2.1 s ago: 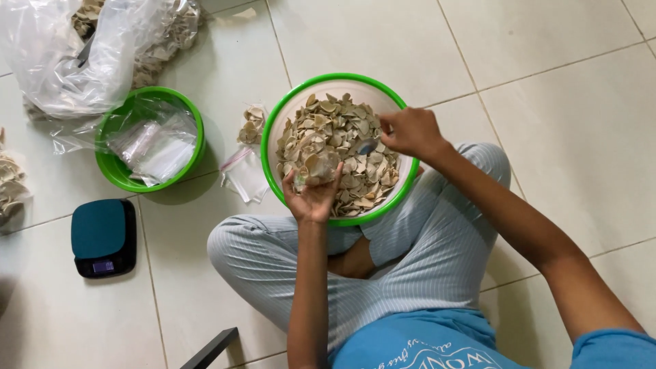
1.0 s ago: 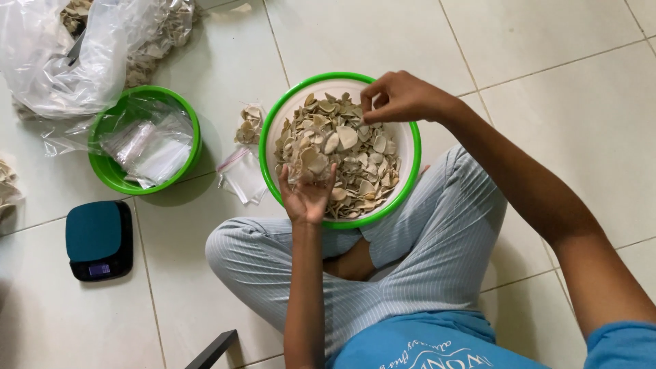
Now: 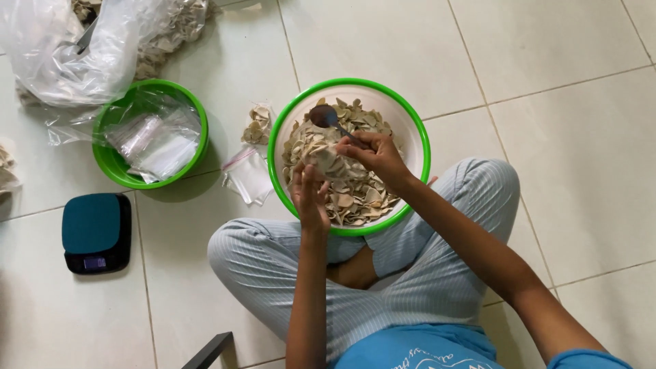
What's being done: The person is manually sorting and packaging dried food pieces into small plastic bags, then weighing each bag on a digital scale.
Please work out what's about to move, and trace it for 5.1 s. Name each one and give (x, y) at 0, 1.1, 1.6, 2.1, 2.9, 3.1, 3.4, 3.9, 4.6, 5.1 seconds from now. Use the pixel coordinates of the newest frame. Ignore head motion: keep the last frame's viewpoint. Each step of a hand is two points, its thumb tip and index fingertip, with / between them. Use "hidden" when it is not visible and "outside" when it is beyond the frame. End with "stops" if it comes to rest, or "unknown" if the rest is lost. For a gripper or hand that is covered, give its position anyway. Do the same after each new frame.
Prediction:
metal spoon: (338, 127) (373, 159) (378, 162) (375, 160) (377, 160) (376, 160) (378, 160) (383, 158) (333, 136) (345, 150)
small clear plastic bag: (326, 164) (57, 216) (86, 215) (56, 217) (56, 217) (56, 217) (64, 210) (9, 204) (282, 150) (310, 155)
left hand: (307, 167)/(307, 158) (48, 229)/(50, 229) (78, 218)/(73, 215) (114, 188)/(126, 180) (92, 199)/(47, 202) (116, 192)/(47, 218) (109, 206)/(80, 213) (69, 201)/(57, 207) (304, 153)/(280, 142) (325, 166)/(304, 149)
right hand: (335, 150)/(335, 145) (375, 182)/(369, 175) (380, 185)/(375, 179) (378, 183)/(374, 177) (379, 183)/(375, 177) (379, 184)/(375, 178) (380, 184)/(376, 178) (385, 179)/(378, 175) (364, 141)/(350, 130) (369, 148)/(365, 149)

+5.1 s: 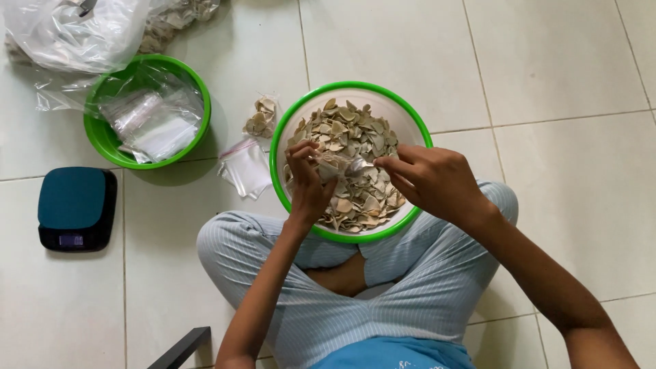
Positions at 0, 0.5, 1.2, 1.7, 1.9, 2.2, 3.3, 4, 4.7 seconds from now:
metal spoon: (365, 165) (366, 163) (369, 162) (370, 135) (357, 144) (355, 128) (354, 185) (360, 203) (361, 202)
small clear plastic bag: (331, 167) (339, 167) (339, 170) (330, 162) (339, 163) (336, 170) (67, 196) (73, 196) (31, 204)
left hand: (336, 176)/(318, 156) (339, 175)/(320, 141) (345, 174)/(324, 146) (341, 166)/(318, 146) (347, 165)/(323, 149) (330, 178)/(331, 149) (43, 206)/(54, 207) (47, 201)/(61, 203) (46, 184)/(50, 170)
right hand: (390, 166)/(386, 167) (389, 165)/(388, 166) (395, 163)/(386, 162) (392, 162)/(391, 142) (357, 179)/(362, 155) (355, 153)/(353, 155) (363, 205)/(355, 200) (368, 220)/(362, 216) (370, 219)/(363, 217)

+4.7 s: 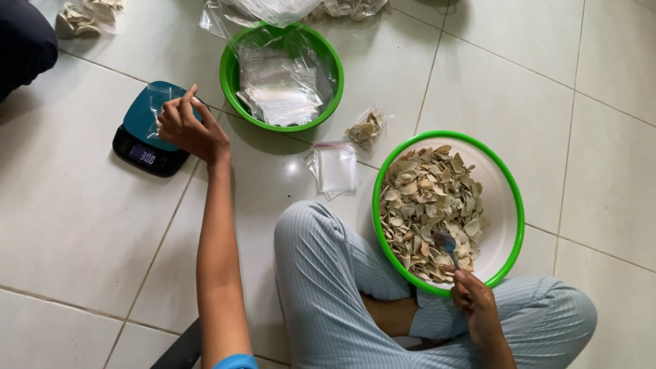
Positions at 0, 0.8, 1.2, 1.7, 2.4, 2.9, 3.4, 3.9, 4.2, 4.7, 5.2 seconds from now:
metal spoon: (451, 253) (453, 255) (455, 255) (458, 256) (465, 259) (501, 254) (544, 240) (528, 233) (523, 234) (550, 250) (516, 261)
small clear plastic bag: (164, 111) (199, 86) (364, 105) (361, 106) (357, 117) stops
small clear plastic bag: hidden hidden hidden hidden (339, 166) (418, 198) (470, 259) (454, 271) (458, 280) (463, 282) (473, 282)
left hand: (189, 100)/(194, 88) (193, 84)/(190, 88) (367, 106)/(365, 100) (354, 106)/(358, 106) (327, 156)/(329, 155) (435, 197)/(400, 183) (464, 262)/(445, 229) (445, 245)/(445, 248) (455, 275)/(451, 240) (427, 236)/(456, 245) (442, 244)/(462, 244)
right hand: (458, 274)/(442, 267) (459, 275)/(444, 266) (462, 276)/(447, 267) (464, 276)/(448, 269) (467, 281)/(461, 281) (481, 271)/(483, 278) (502, 276)/(522, 272) (486, 277)/(507, 268) (480, 278)/(498, 267) (518, 310)/(517, 279) (477, 319)/(503, 293)

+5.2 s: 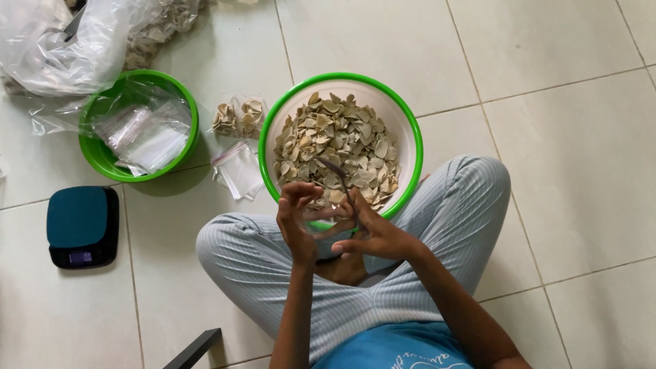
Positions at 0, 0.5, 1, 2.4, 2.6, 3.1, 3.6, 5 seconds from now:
metal spoon: (341, 177) (333, 204) (314, 233) (350, 162) (355, 148) (316, 139) (385, 154) (359, 172)
small clear plastic bag: (321, 215) (320, 213) (332, 208) (280, 193) (283, 185) (296, 176) stops
left hand: (276, 200)/(312, 185) (277, 209)/(290, 188) (310, 178)/(319, 191) (255, 186)/(262, 198) (260, 181)/(268, 193) (273, 174)/(281, 187) (268, 182)/(277, 194) (268, 180)/(277, 191)
right hand: (329, 246)/(346, 210) (318, 248)/(337, 218) (328, 256)/(330, 225) (358, 161)/(355, 166) (368, 144)/(375, 153) (339, 133)/(328, 135) (392, 151)/(400, 155) (361, 176)/(359, 179)

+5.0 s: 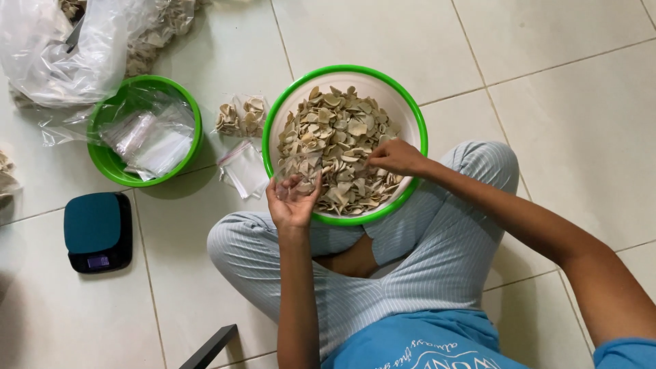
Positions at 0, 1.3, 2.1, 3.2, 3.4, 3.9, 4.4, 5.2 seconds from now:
metal spoon: (364, 164) (385, 153) (377, 157) (333, 136) (328, 138) (354, 140) (383, 114) (373, 143)
small clear plastic bag: (298, 175) (304, 177) (307, 179) (309, 171) (313, 166) (311, 167) (307, 175) (307, 176)
left hand: (273, 178)/(282, 188) (282, 182)/(293, 190) (284, 180)/(293, 188) (287, 170)/(299, 181) (291, 167)/(300, 178) (292, 170)/(298, 178) (285, 177)/(293, 184) (286, 179)/(291, 189)
right hand: (366, 168)/(364, 172) (387, 158)/(388, 160) (380, 157)/(376, 157) (359, 132)/(349, 136) (354, 134)/(345, 135) (375, 140)/(366, 139) (395, 119)/(395, 119) (376, 144)/(374, 140)

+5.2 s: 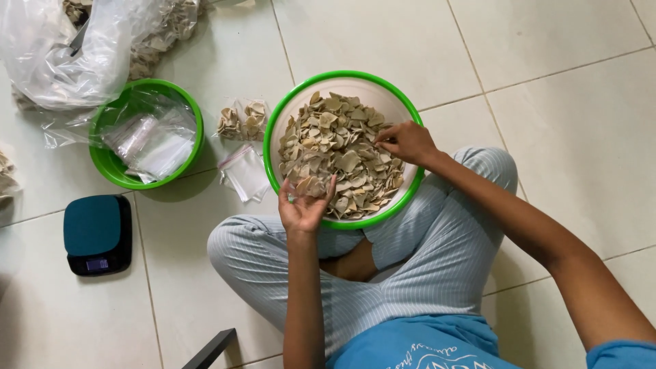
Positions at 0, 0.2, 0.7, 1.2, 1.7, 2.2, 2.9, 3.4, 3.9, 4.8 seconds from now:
metal spoon: (373, 145) (364, 148) (365, 160) (368, 132) (317, 138) (381, 130) (370, 159) (360, 150) (329, 115) (379, 158)
small clear plastic bag: (309, 176) (311, 175) (304, 178) (307, 166) (315, 163) (311, 152) (313, 154) (309, 154) (315, 154) (305, 151)
left hand: (287, 179)/(292, 188) (289, 177)/(294, 187) (282, 180)/(288, 190) (286, 171)/(293, 177) (299, 159)/(305, 173) (301, 161)/(298, 159) (298, 156)/(300, 150) (295, 160)/(289, 154) (308, 162)/(299, 152) (299, 164)/(289, 163)
right hand: (377, 146)/(374, 142) (368, 149)/(363, 148) (369, 164)/(365, 160) (377, 136)/(371, 129) (335, 136)/(327, 138) (390, 128)/(388, 128) (374, 160)/(371, 159) (369, 152)/(363, 147) (340, 106)/(338, 109) (387, 158)/(382, 155)

